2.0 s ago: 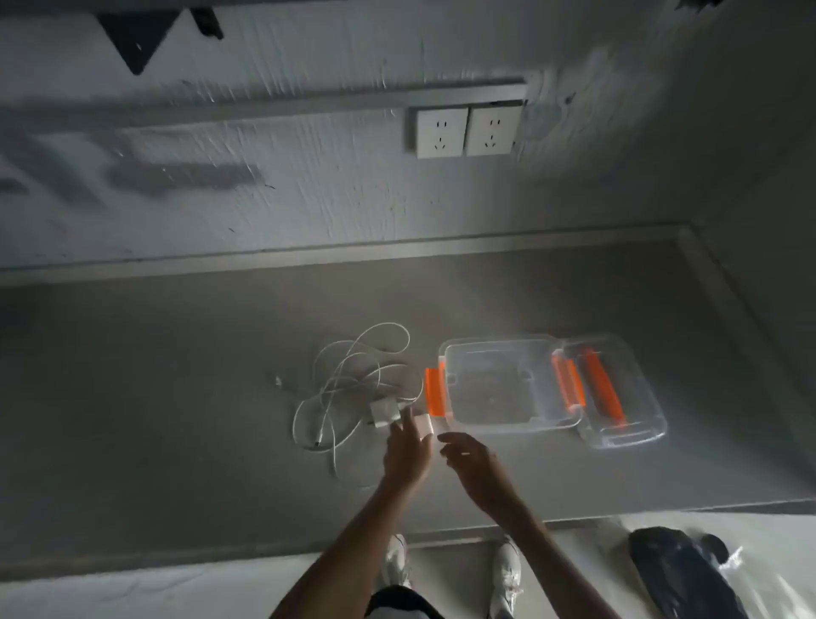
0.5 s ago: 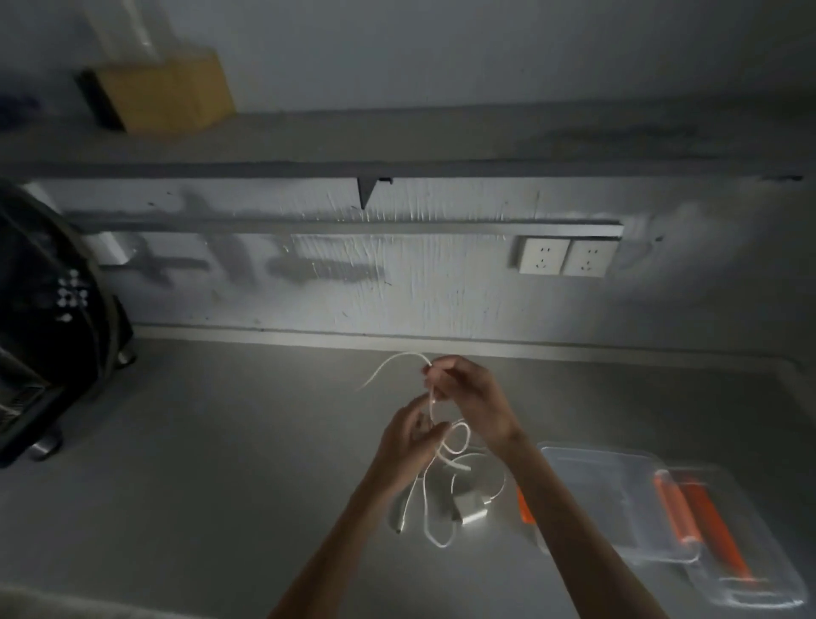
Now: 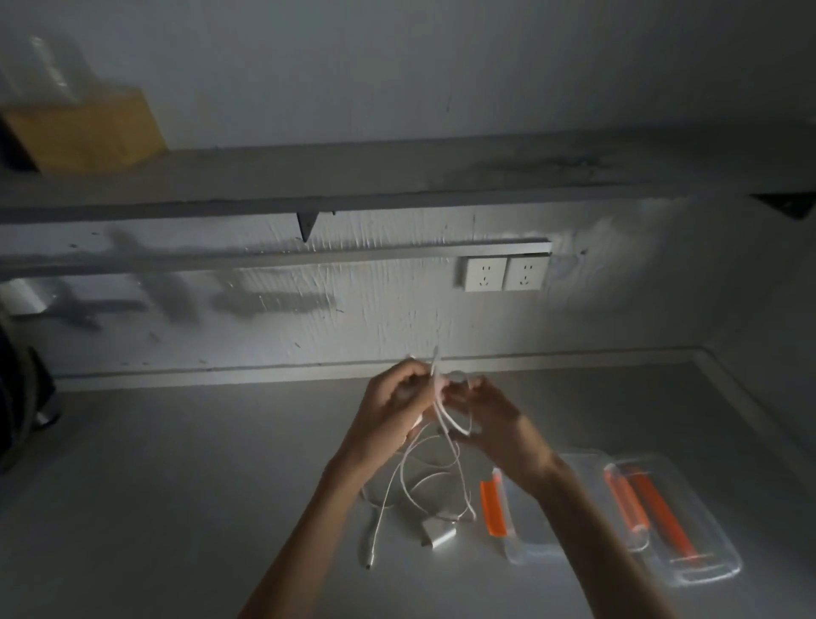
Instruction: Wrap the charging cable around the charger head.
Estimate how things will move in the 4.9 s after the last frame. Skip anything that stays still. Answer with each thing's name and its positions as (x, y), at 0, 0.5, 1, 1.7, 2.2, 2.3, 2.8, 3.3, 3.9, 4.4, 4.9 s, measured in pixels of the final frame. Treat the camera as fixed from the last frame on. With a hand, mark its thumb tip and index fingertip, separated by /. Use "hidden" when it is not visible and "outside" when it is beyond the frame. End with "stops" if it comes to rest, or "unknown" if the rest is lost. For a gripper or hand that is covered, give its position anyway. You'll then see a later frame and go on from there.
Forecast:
small white charger with cable: (418, 408) (542, 347) (649, 316) (630, 297) (714, 317) (700, 311) (639, 298) (731, 315) (697, 348) (634, 298) (717, 329)
left hand: (440, 381)/(439, 392) (570, 353)/(587, 324) (679, 298)/(649, 284) (624, 305)/(634, 271) (702, 322)/(706, 269) (690, 317)/(697, 270) (642, 297)/(622, 288) (716, 314)/(731, 288) (698, 345)/(711, 319) (622, 303)/(614, 292) (713, 332)/(721, 303)
right hand: (461, 393)/(449, 394) (640, 349)/(639, 367) (631, 366)/(632, 340) (697, 377)/(662, 370) (717, 264)/(709, 268) (694, 276)/(695, 290) (663, 385)/(639, 366) (764, 272)/(743, 268) (706, 284)/(697, 282) (677, 396)/(652, 383) (741, 294)/(723, 288)

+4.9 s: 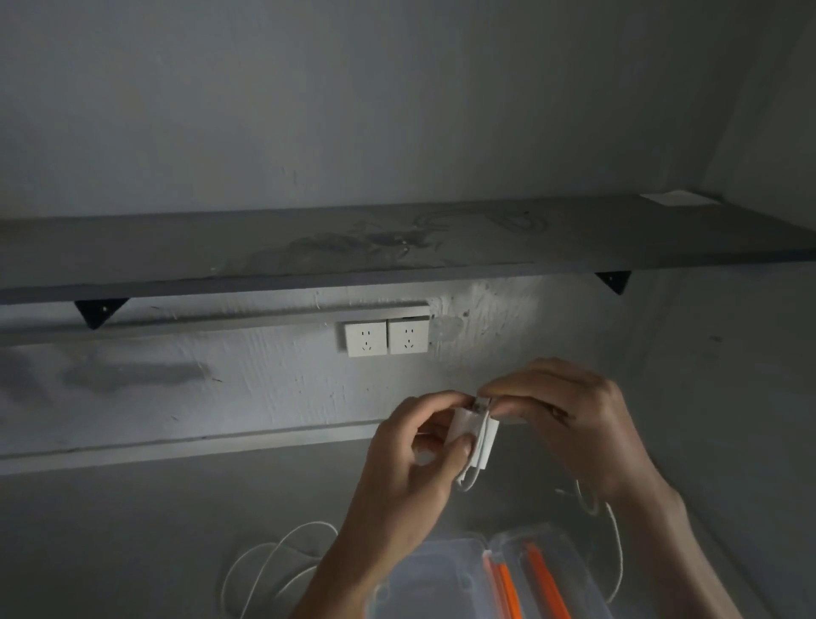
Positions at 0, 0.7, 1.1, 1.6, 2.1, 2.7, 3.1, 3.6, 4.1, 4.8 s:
small white charger with cable: (474, 438) (437, 395) (425, 416) (402, 367) (490, 449) (434, 414) (467, 400) (447, 389) (482, 436) (462, 447)
left hand: (469, 442)/(479, 407) (424, 428)/(443, 359) (407, 450)/(438, 379) (388, 373)/(402, 325) (483, 448)/(487, 379) (428, 412)/(427, 381) (456, 406)/(457, 362) (433, 396)/(455, 371) (474, 438)/(490, 421) (437, 464)/(456, 411)
right hand: (495, 398)/(484, 389) (455, 467)/(445, 472) (504, 453)/(485, 449) (440, 518)/(420, 504) (496, 383)/(484, 378) (493, 442)/(481, 442) (536, 448)/(522, 449) (519, 496)/(516, 503) (512, 493)/(506, 504) (458, 488)/(455, 526)

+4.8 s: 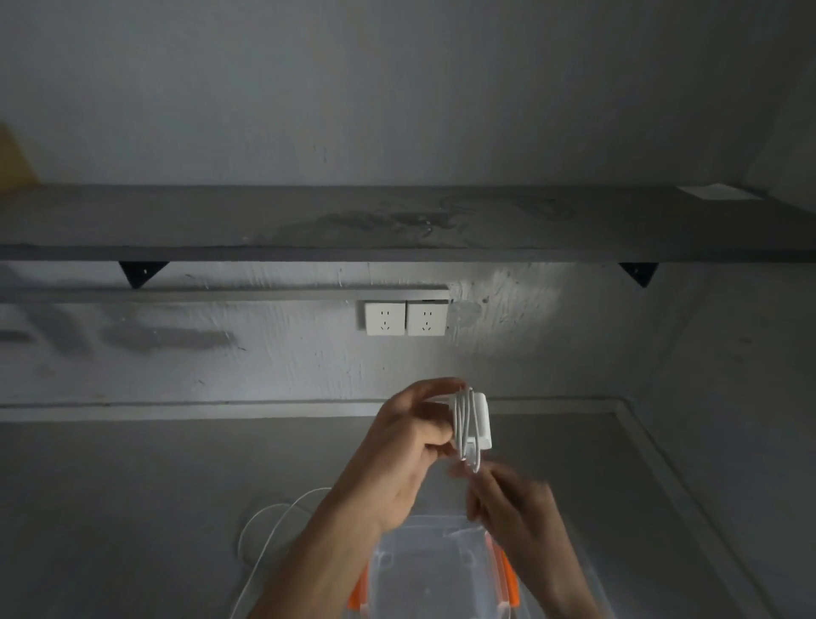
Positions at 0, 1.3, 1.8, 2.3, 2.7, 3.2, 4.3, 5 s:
small white charger with cable: (472, 424) (432, 408) (488, 451) (425, 389) (495, 478) (494, 475) (518, 483) (486, 457)
left hand: (446, 438)/(469, 389) (424, 398)/(436, 362) (486, 451)/(496, 394) (409, 396)/(421, 352) (483, 470)/(504, 424) (488, 466)/(504, 431) (516, 459)/(515, 428) (479, 436)/(497, 427)
right hand: (465, 461)/(460, 496) (468, 482)/(462, 482) (498, 389)/(485, 384) (435, 544)/(416, 524) (524, 418)/(514, 419) (490, 429)/(482, 438) (534, 473)/(510, 436) (525, 443)/(522, 441)

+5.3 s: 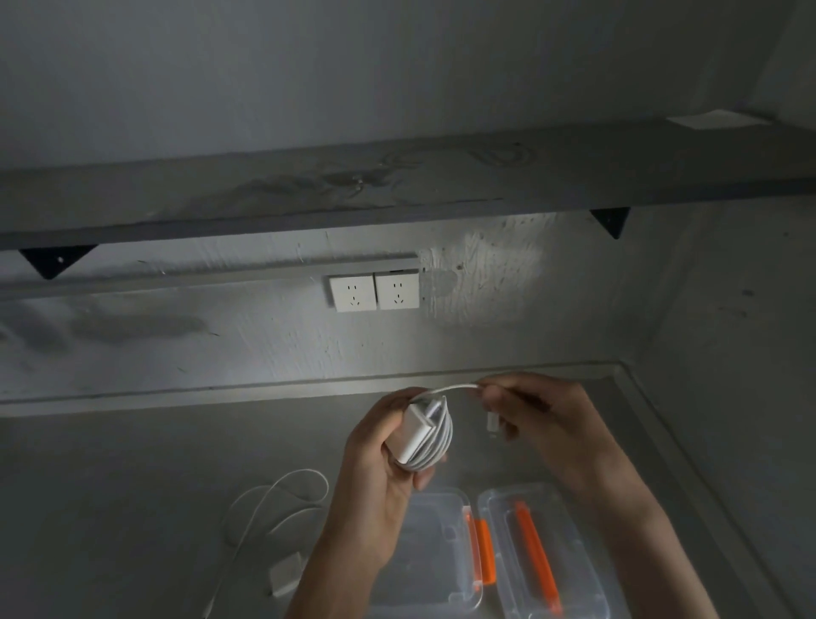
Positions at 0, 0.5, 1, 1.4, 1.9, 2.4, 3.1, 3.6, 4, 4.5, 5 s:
small white charger with cable: (420, 433) (413, 427) (418, 419) (431, 425) (423, 427) (417, 427) (455, 449) (460, 453) (436, 462) (437, 451) (434, 451)
left hand: (418, 404)/(441, 403) (418, 406)/(436, 398) (414, 392)/(438, 388) (421, 403)/(438, 391) (403, 410)/(420, 399) (383, 407)/(411, 394) (466, 462)/(441, 398) (470, 458)/(453, 415) (444, 450)/(431, 425) (457, 452)/(449, 412) (449, 444)/(434, 412)
right hand: (484, 397)/(473, 396) (456, 415)/(447, 405) (452, 417)/(435, 408) (452, 429)/(444, 423) (442, 446)/(427, 431) (428, 447)/(412, 446) (458, 485)/(437, 455) (481, 464)/(491, 427) (452, 466)/(477, 447) (453, 469)/(475, 449) (452, 471)/(475, 470)

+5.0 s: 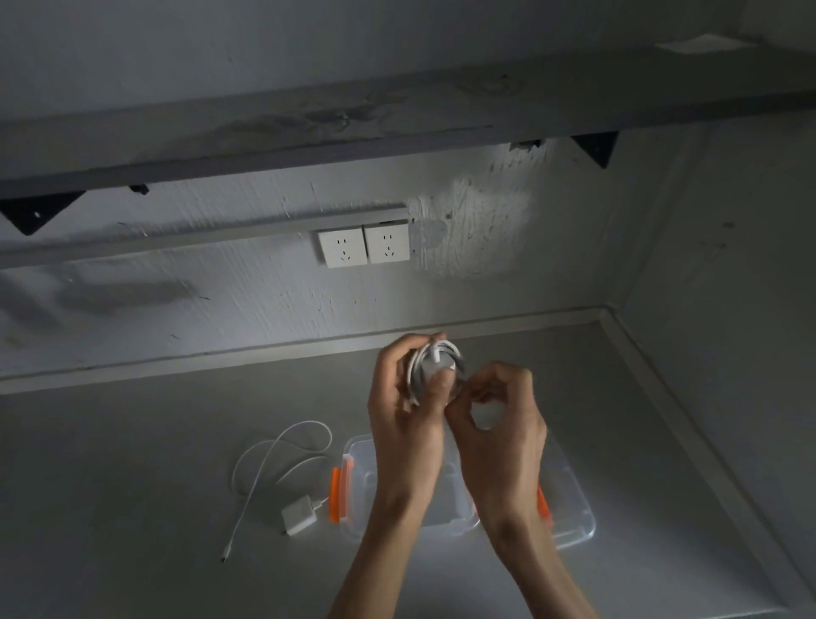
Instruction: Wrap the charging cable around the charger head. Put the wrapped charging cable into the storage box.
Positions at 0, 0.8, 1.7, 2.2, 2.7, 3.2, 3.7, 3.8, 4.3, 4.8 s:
small white charger with cable: (436, 374) (433, 379) (451, 407) (433, 400) (430, 427) (418, 426) (405, 457) (404, 461) (381, 470) (377, 476)
left hand: (450, 366)/(435, 337) (436, 371)/(429, 347) (444, 415)/(450, 379) (432, 413)/(435, 377) (433, 425)/(437, 396) (421, 413)/(416, 395) (395, 454)/(392, 443) (394, 461)/(388, 449) (335, 490)/(344, 459) (315, 490)/(325, 476)
right hand: (454, 394)/(476, 388) (449, 388)/(442, 377) (467, 431)/(455, 429) (454, 422)/(458, 428) (445, 427)/(449, 458) (441, 441)/(464, 464) (408, 486)/(408, 484) (411, 487)/(409, 482) (395, 483)/(402, 488) (399, 483)/(416, 466)

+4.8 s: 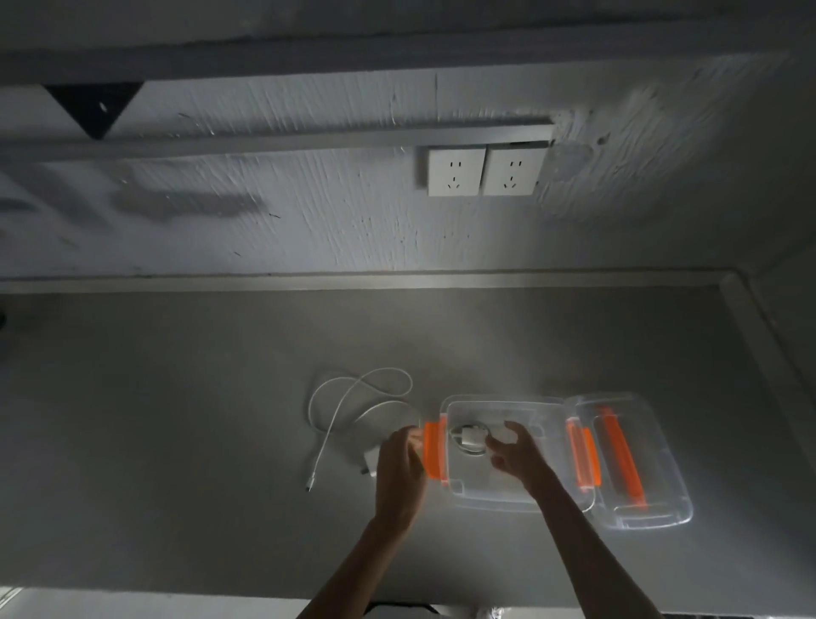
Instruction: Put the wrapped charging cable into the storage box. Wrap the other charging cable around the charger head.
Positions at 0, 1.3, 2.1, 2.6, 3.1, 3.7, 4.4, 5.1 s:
small white charger with cable: (471, 439) hidden (503, 482) stops
large white charger with cable: (372, 461) (363, 411) (745, 441) outside (711, 384) outside (708, 491) (627, 391)
left hand: (410, 448)/(418, 434) (385, 515)/(418, 459) outside/(815, 452) outside outside outside (725, 528)/(710, 506) (655, 410)/(670, 417)
right hand: (486, 443)/(501, 425) (454, 484)/(441, 493) outside outside (778, 550)/(698, 555) outside outside outside

